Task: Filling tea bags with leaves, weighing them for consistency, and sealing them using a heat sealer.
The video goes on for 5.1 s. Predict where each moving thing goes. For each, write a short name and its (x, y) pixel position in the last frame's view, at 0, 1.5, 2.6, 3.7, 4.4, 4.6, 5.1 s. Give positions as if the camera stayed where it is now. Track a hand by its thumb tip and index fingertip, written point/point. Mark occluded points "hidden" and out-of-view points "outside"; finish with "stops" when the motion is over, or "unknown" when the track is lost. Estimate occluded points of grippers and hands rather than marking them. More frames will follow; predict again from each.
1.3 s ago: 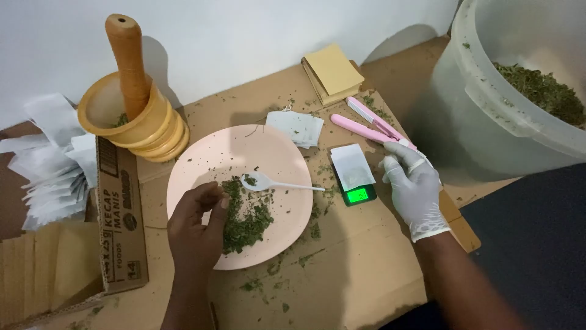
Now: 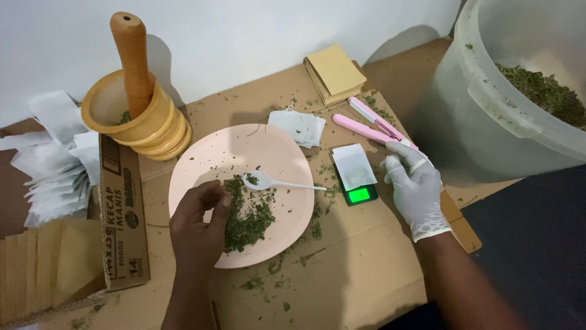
white paper tea bag: (353, 166) (353, 167) (200, 188) (179, 193) (200, 197) (203, 197) (215, 202)
white plastic spoon: (277, 183) (277, 183) hidden (263, 186) (233, 163) (232, 166) (245, 181)
left hand: (225, 200)/(219, 186) (220, 199)/(214, 183) (207, 193)/(196, 177) (162, 189)/(178, 196) (191, 196)/(199, 197) (192, 197)/(201, 197) (202, 198)/(209, 181)
right hand: (393, 159)/(386, 145) (357, 146)/(357, 132) (218, 168)/(222, 148) (287, 188)/(282, 180) (243, 158)/(244, 155) (242, 158)/(247, 162) (267, 171)/(260, 182)

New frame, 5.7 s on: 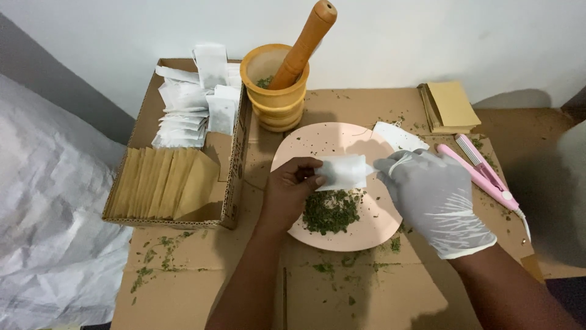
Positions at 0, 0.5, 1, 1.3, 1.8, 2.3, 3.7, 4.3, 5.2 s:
white paper tea bag: (341, 172) (339, 175) (338, 175) (338, 177) (339, 177) (336, 175) (338, 173) (337, 173) (333, 184)
white plastic spoon: (374, 170) (369, 176) (367, 178) (365, 179) (367, 179) (366, 178) (365, 174) (368, 174) (359, 184)
left hand: (321, 175)/(321, 165) (320, 173)/(320, 158) (318, 173)/(318, 157) (319, 172)/(319, 157) (321, 173)/(321, 157) (319, 171)/(317, 156) (314, 168)/(318, 156) (329, 180)/(325, 159) (325, 190)/(332, 167)
right hand: (390, 177)/(391, 177) (381, 182)/(373, 175) (378, 183)/(370, 177) (371, 185)/(362, 176) (372, 186)/(364, 175) (372, 185)/(363, 175) (372, 178)/(364, 173) (377, 181)/(371, 172) (367, 188)/(360, 185)

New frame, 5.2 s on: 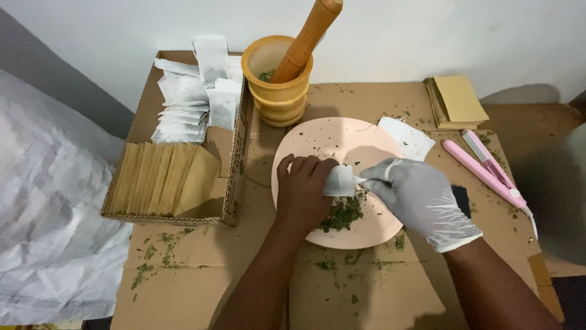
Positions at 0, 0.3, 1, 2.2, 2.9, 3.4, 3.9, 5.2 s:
white paper tea bag: (335, 181) (333, 179) (323, 172) (312, 165) (345, 166) (334, 165) (331, 166) (330, 170)
white plastic spoon: (362, 181) (364, 178) (374, 173) (366, 184) stops
left hand: (327, 187)/(334, 164) (325, 185)/(329, 162) (325, 178)/(322, 159) (306, 165)/(310, 138) (346, 182)/(344, 165) (344, 179)/(341, 162) (339, 181)/(333, 170) (340, 184)/(333, 170)
right hand: (371, 185)/(363, 182) (370, 183)/(363, 177) (390, 182)/(384, 171) (320, 201)/(330, 165) (351, 180)/(357, 166) (374, 180)/(382, 154) (497, 216)/(492, 201) (483, 220)/(457, 204)

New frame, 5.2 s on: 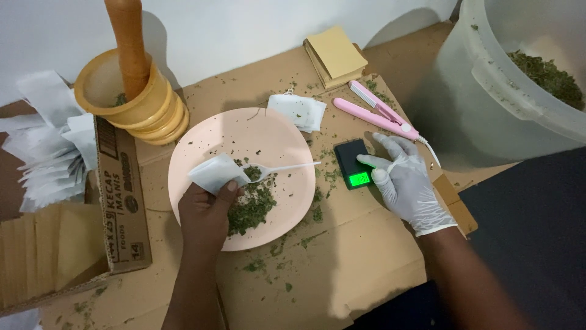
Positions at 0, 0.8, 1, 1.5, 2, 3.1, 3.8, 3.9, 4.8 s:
white paper tea bag: (218, 174) (217, 174) (215, 174) (216, 173) (218, 172) (264, 177) (353, 145) stops
left hand: (231, 185)/(225, 172) (229, 186)/(220, 172) (230, 185)/(221, 168) (228, 187)/(219, 174) (229, 184)/(225, 173) (270, 193)/(261, 182) (243, 189)/(242, 178) (243, 189)/(242, 178) (238, 188)/(234, 176)
right hand: (376, 167)/(356, 159) (378, 172)/(359, 158) (404, 177)/(372, 157) (396, 176)/(373, 175) (391, 173)/(372, 173) (281, 186)/(280, 161) (357, 148)/(362, 114) (366, 155)/(372, 123) (392, 144)/(390, 125)

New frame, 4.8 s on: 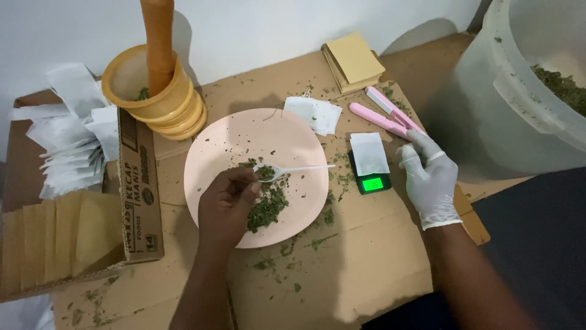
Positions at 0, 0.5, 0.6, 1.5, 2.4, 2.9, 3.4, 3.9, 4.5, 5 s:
white paper tea bag: (369, 154) (369, 154) (369, 154) (369, 154) (369, 154) (369, 154) (368, 156) (330, 177) (261, 181) (253, 178)
left hand: (255, 185)/(251, 173) (253, 184)/(252, 174) (254, 184)/(252, 174) (252, 185)/(253, 175) (255, 186)/(255, 176) (257, 184)/(256, 176) (253, 184)/(252, 174) (287, 201)/(284, 180) (253, 186)/(252, 181) (244, 185)/(244, 180)
right hand: (408, 149)/(407, 131) (410, 146)/(407, 128) (409, 147)/(406, 129) (408, 146)/(405, 129) (408, 147)/(404, 129) (388, 140)/(387, 126) (375, 138)/(377, 119) (349, 168)/(357, 135) (372, 161)/(361, 138) (386, 166)/(369, 145)

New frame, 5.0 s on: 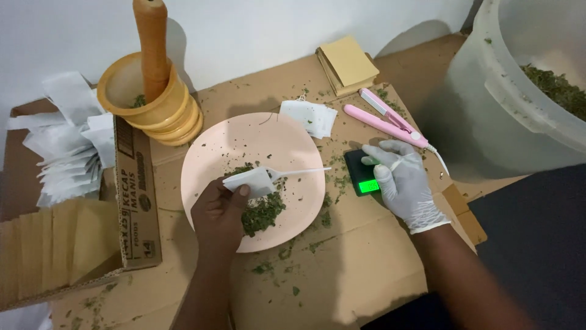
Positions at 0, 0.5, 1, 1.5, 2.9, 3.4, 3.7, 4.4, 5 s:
white paper tea bag: (249, 182) (250, 182) (250, 183) (251, 183) (259, 187) (261, 187) (280, 186) (370, 157) (365, 159)
left hand: (240, 189)/(240, 184) (242, 188)/(241, 183) (241, 189)/(241, 184) (243, 189)/(243, 183) (250, 190)/(250, 186) (252, 189)/(254, 185) (256, 190)/(259, 182) (250, 189)/(255, 181) (249, 188)/(254, 180)
right hand: (381, 167)/(363, 147) (381, 164)/(362, 147) (382, 168)/(368, 141) (383, 177)/(386, 127) (367, 167)/(366, 140) (271, 194)/(273, 160) (291, 188)/(291, 155) (376, 156)/(382, 117) (376, 149)/(378, 122)

